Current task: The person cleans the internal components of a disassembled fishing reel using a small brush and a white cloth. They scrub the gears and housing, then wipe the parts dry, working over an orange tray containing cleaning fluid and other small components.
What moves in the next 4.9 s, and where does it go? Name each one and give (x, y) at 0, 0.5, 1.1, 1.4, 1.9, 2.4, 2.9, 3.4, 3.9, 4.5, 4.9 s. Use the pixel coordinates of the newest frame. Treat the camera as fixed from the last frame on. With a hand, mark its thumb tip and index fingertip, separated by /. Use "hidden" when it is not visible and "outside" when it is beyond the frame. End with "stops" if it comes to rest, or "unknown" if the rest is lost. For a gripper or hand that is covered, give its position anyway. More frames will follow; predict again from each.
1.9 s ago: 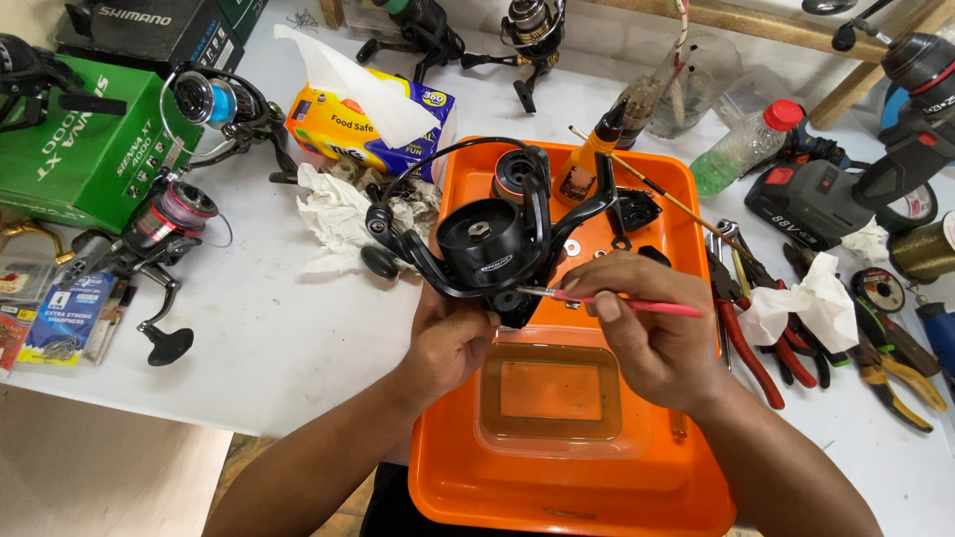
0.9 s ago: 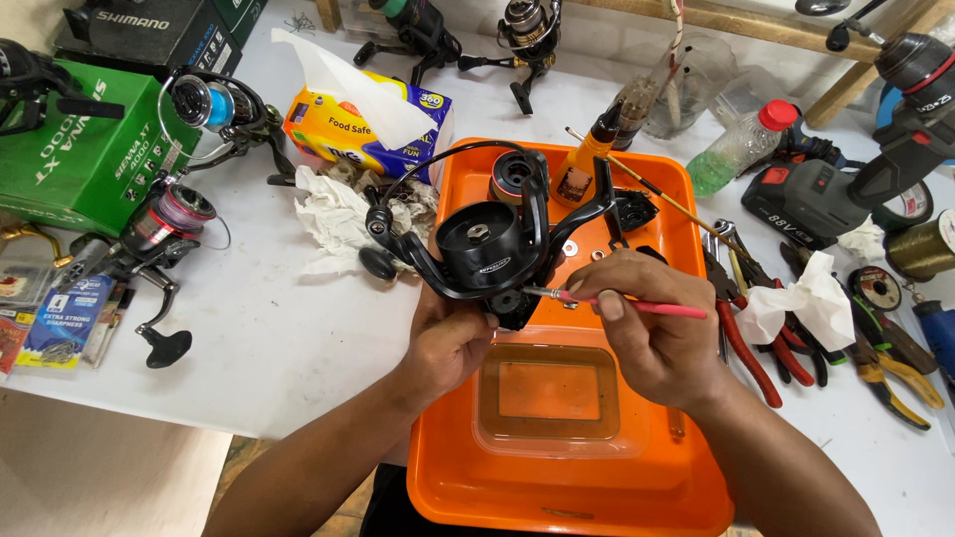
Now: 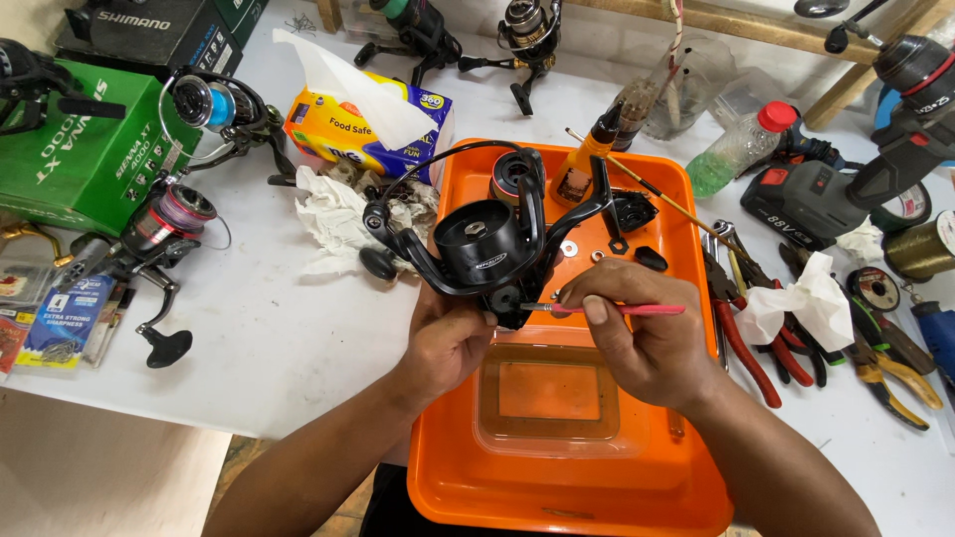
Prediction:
black spinning reel body: (483, 251) (480, 247) (489, 255) (490, 254) (490, 255) (374, 202) (368, 200) (395, 210) (483, 252) (496, 257) (497, 257)
small pink-handled brush: (601, 307) (602, 311) (595, 321) (597, 327) (603, 302) (542, 238) (485, 233) (557, 215) (602, 278) (596, 283) (591, 292)
left hand: (505, 332)/(507, 262) (493, 336)/(491, 265) (507, 337)/(507, 267) (508, 337)/(505, 254) (514, 344)/(511, 241) (431, 272)/(381, 188) (423, 268)/(361, 195) (432, 292)/(392, 218) (499, 344)/(487, 237) (503, 333)/(484, 223) (503, 334)/(491, 228)
right hand: (594, 307)/(567, 312) (595, 309)/(569, 312) (583, 328)/(554, 318) (580, 331)/(555, 328) (593, 302)/(571, 302) (532, 234)/(528, 239) (472, 233)/(476, 235) (548, 201)/(531, 219) (602, 268)/(568, 283) (596, 273)/(567, 290) (588, 279)/(560, 298)

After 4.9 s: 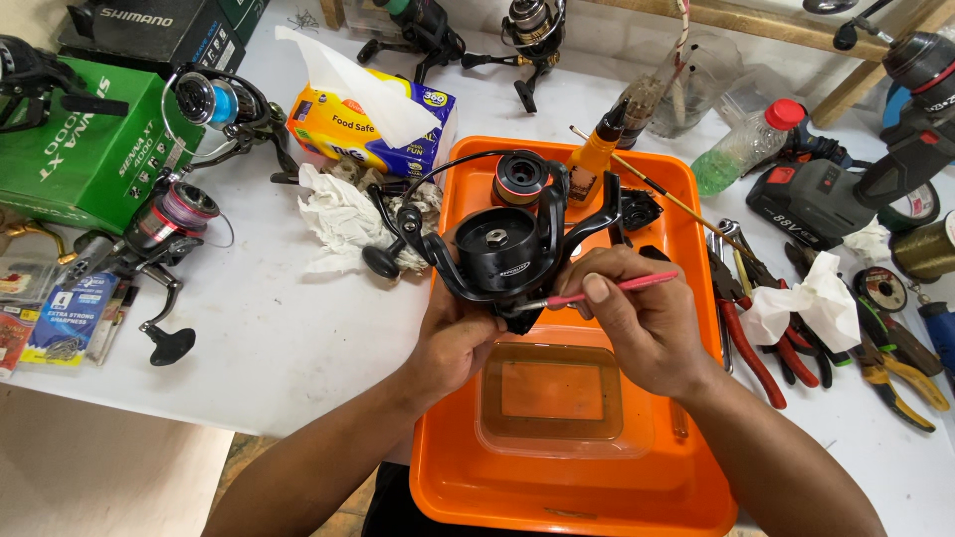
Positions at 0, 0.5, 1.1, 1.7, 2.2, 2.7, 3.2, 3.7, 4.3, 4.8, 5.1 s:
black spinning reel body: (500, 257) (499, 255) (496, 254) (493, 253) (496, 254) (498, 254) (445, 229) (378, 207) (387, 208) (402, 214) (457, 237)
small pink-handled brush: (595, 292) (614, 279) (608, 291) (612, 283) (611, 293) (592, 304) (637, 258) (500, 229) (499, 218) (543, 220) (602, 289)
left hand: (506, 335)/(494, 227) (507, 337)/(494, 224) (503, 336)/(494, 235) (500, 344)/(499, 254) (503, 337)/(494, 233) (504, 335)/(490, 230) (464, 304)/(443, 230) (427, 283)/(372, 204) (438, 285)/(378, 200) (444, 295)/(398, 216) (476, 313)/(443, 221)
right hand: (592, 279)/(564, 298) (616, 267)/(581, 285) (610, 282)/(576, 299) (614, 273)/(580, 290) (614, 290)/(577, 295) (588, 302)/(560, 306) (638, 254)/(603, 256) (487, 232)/(487, 229) (492, 223)/(489, 223) (533, 212)/(525, 220) (590, 289)/(565, 286)

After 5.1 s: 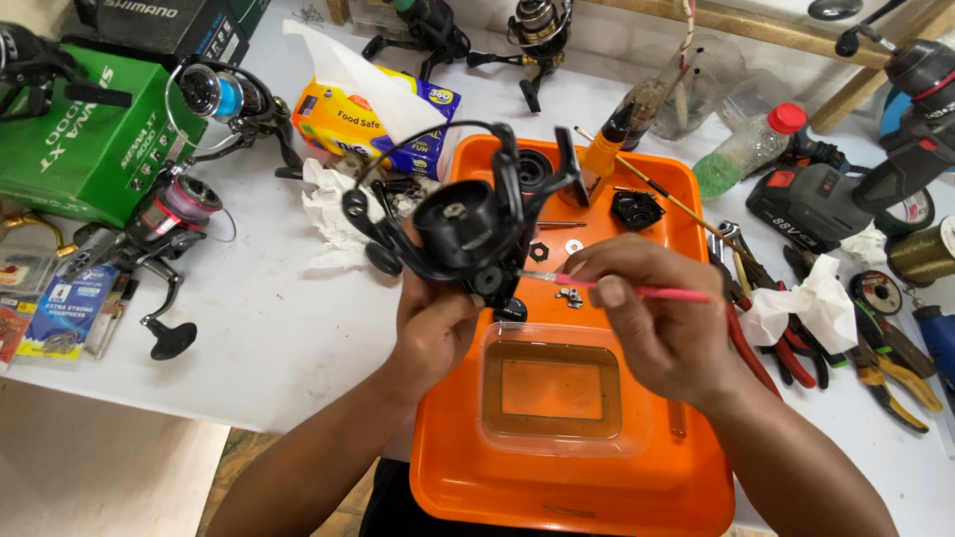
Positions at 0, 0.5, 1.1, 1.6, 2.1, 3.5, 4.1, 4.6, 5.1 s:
black spinning reel body: (466, 234) (499, 249) (507, 250) (508, 252) (507, 255) (391, 203) (383, 200) (394, 204) (474, 242)
small pink-handled brush: (615, 286) (609, 299) (617, 297) (616, 299) (614, 274) (579, 216) (494, 227) (540, 219) (610, 285)
left hand: (482, 310)/(451, 217) (514, 329)/(502, 223) (515, 331)/(516, 227) (517, 332)/(518, 238) (515, 332)/(507, 230) (435, 277)/(386, 199) (437, 269)/(375, 192) (455, 279)/(390, 195) (496, 330)/(484, 241)
right hand: (603, 286)/(576, 283) (600, 295)/(574, 300) (608, 293)/(580, 295) (610, 292)/(582, 301) (607, 265)/(579, 281) (560, 205)/(559, 216) (480, 226)/(492, 230) (525, 215)/(528, 228) (597, 288)/(579, 280)

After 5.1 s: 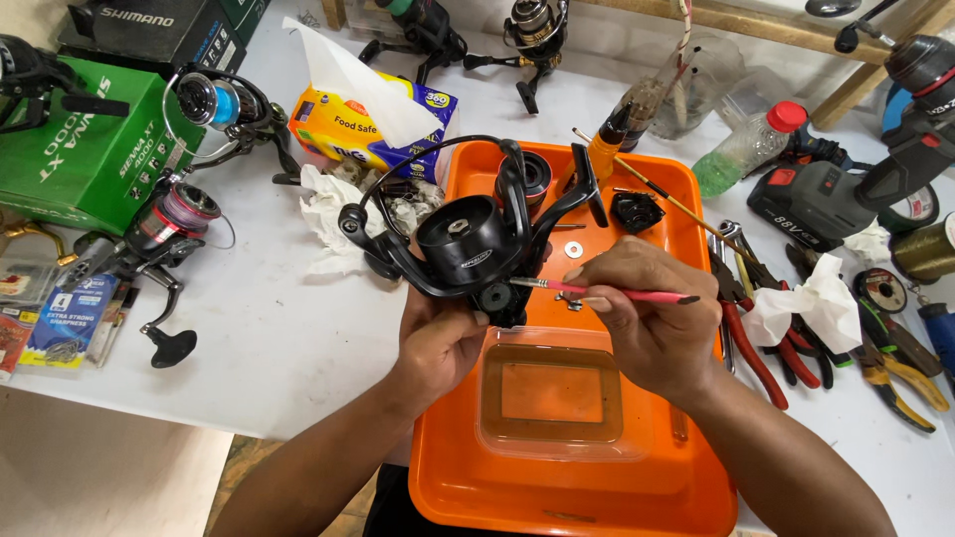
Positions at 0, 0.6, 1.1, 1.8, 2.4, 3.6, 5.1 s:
small pink-handled brush: (604, 291) (601, 292) (591, 295) (605, 292) (594, 299) (602, 316) (592, 300)
left hand: (492, 336)/(478, 247) (498, 340)/(487, 252) (495, 339)/(484, 252) (500, 344)/(494, 251) (498, 346)/(493, 259) stops
right hand: (591, 294)/(573, 285) (592, 295)/(571, 289) (578, 296)/(557, 296) (595, 292)/(572, 293) (578, 296)/(564, 299) (566, 324)/(567, 304) (574, 301)/(568, 299)

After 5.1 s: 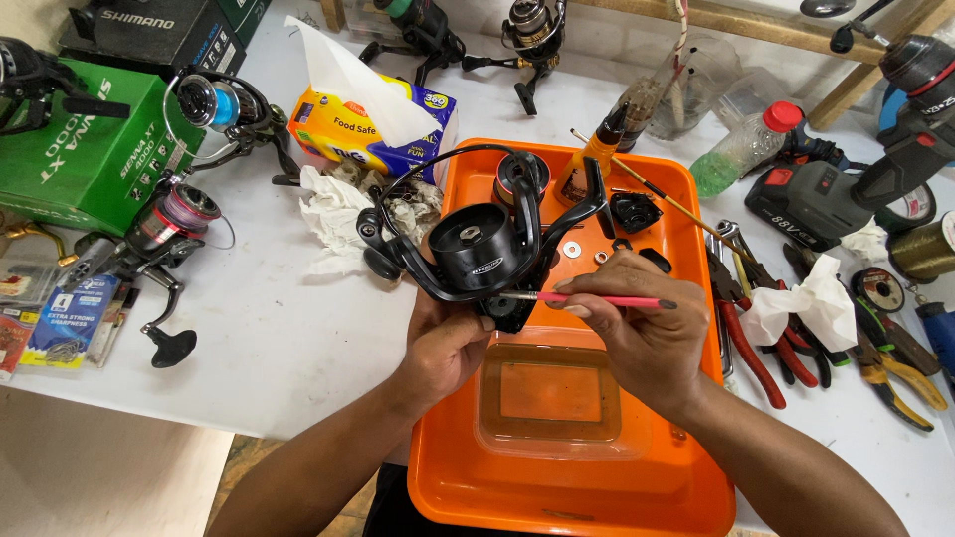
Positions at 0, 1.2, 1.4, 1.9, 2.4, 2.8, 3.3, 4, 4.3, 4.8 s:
black spinning reel body: (479, 254) (480, 255) (482, 255) (475, 251) (372, 213) (378, 217) (424, 238) (456, 248) stops
small pink-handled brush: (588, 298) (600, 303) (592, 299) (622, 294) (532, 237) (496, 235) (593, 292) (578, 300) (576, 301) (590, 312)
left hand: (497, 346)/(491, 261) (497, 342)/(494, 253) (497, 346)/(496, 264) (478, 331)/(472, 258) (427, 287)/(375, 197) (442, 290)/(380, 196) (453, 323)/(436, 243) (482, 335)/(481, 258) (483, 333)/(477, 258) (480, 335)/(477, 267)
right hand: (570, 299)/(564, 298) (581, 294)/(573, 308) (571, 290)/(565, 299) (610, 283)/(596, 293) (516, 238)/(514, 234) (483, 238)/(483, 235) (575, 287)/(554, 283) (566, 294)/(542, 295) (563, 299)/(539, 299) (576, 309)/(557, 313)

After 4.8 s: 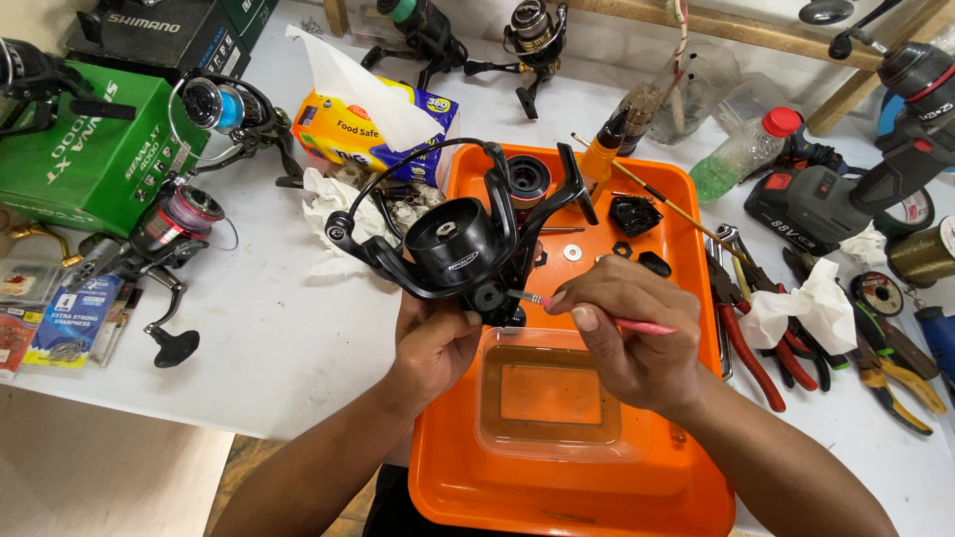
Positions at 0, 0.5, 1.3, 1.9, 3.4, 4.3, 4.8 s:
black spinning reel body: (457, 249) (455, 249) (423, 225) (404, 223) (435, 236) (490, 265) (474, 259)
small pink-handled brush: (591, 313) (585, 318) (656, 273) (667, 272) (618, 348) (625, 355) (625, 355)
left hand: (481, 336)/(479, 268) (480, 334)/(474, 272) (427, 275)/(448, 202) (395, 273)/(422, 186) (428, 275)/(441, 196) (471, 287)/(510, 242) (448, 272)/(489, 215)
right hand: (577, 310)/(558, 314) (568, 314)/(551, 320) (637, 338)/(630, 255) (676, 295)/(674, 294) (613, 367)/(630, 345) (665, 272)/(670, 280) (673, 279)/(665, 263)

